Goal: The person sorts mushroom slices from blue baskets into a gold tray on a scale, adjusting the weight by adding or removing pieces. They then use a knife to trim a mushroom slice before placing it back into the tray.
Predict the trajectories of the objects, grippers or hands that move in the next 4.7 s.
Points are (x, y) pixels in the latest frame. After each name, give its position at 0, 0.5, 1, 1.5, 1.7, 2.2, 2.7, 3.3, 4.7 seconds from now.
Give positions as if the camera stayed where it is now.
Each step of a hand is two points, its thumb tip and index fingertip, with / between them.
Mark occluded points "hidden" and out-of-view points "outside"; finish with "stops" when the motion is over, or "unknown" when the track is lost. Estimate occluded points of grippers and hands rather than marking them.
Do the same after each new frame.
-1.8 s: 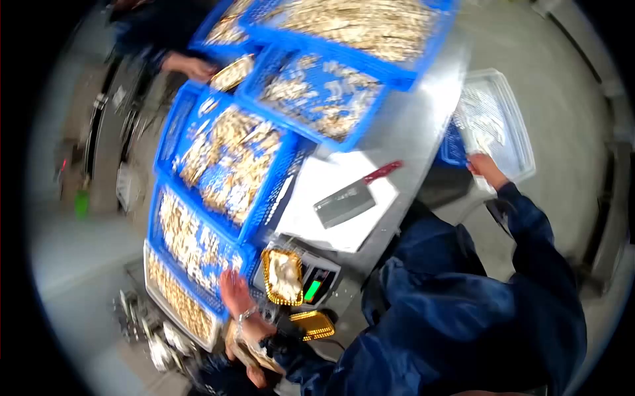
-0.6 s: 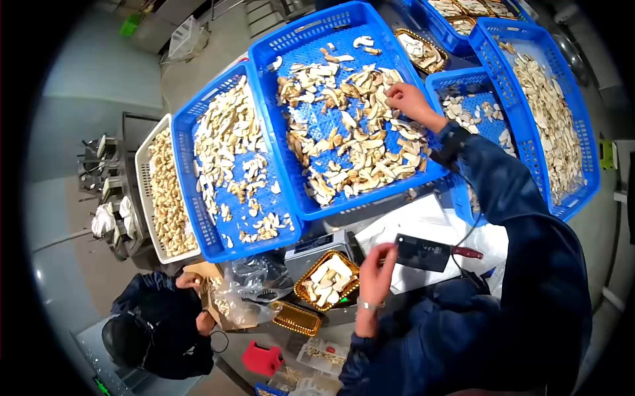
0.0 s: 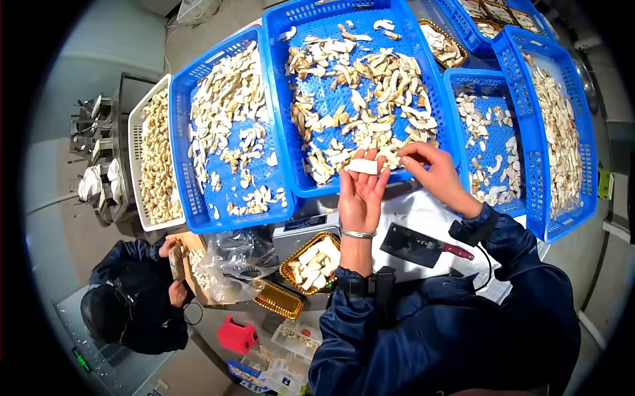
white mushroom slice: (363, 166) (357, 179) (332, 167) (360, 210) (357, 215) (359, 211) (361, 209) (358, 249) (367, 237)
brown-edged mushroom slice: hidden hidden hidden (375, 87) (372, 84) (360, 71) (369, 80) (368, 156) hidden
left hand: (343, 166)/(361, 148) (356, 175)/(357, 165) (324, 163)/(330, 152) (355, 204)/(360, 196) (354, 209)/(359, 201) (356, 205)/(361, 197) (358, 204)/(364, 196) (355, 244)/(361, 234) (364, 232)/(370, 225)
right hand: (405, 158)/(402, 153) (412, 123)/(405, 122) (391, 80)/(398, 82) (364, 85)/(373, 88) (369, 83)/(373, 82) (354, 74)/(362, 72) (368, 70)/(363, 73) (376, 161)/(364, 160) (372, 109)/(379, 109)

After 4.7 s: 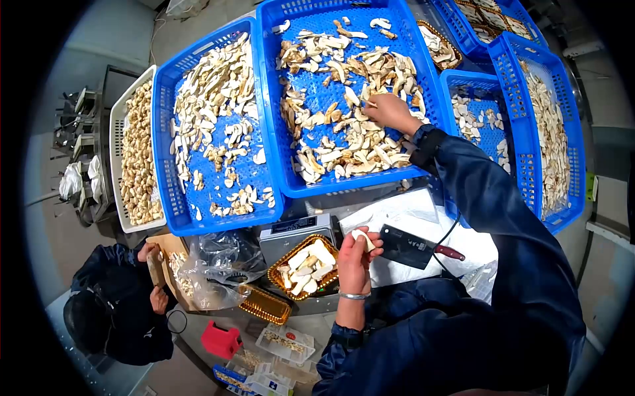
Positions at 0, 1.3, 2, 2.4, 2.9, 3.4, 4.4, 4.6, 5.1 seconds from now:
white mushroom slice: (363, 240) (363, 242) (342, 313) (323, 332) (295, 323) (302, 317) (350, 273) (354, 257) (338, 270)
long white mushroom slice: (366, 107) (354, 124) (325, 242) (308, 268) (316, 265) (316, 265) hidden hidden hidden
left hand: (360, 234)/(366, 227) (361, 236)/(367, 228) (338, 310)/(342, 300) (315, 329)/(318, 320) (300, 321)/(296, 310) (308, 316)/(304, 303) (347, 267)/(355, 261) (355, 253)/(361, 248) (335, 265)/(342, 260)
right hand: (367, 106)/(373, 108) (347, 137)/(358, 142) (313, 286)/(328, 275) (299, 305)/(313, 303) (309, 318)/(321, 316) (323, 328)/(329, 318) (419, 101)/(420, 103) (414, 106)/(415, 108) (412, 98)/(413, 100)

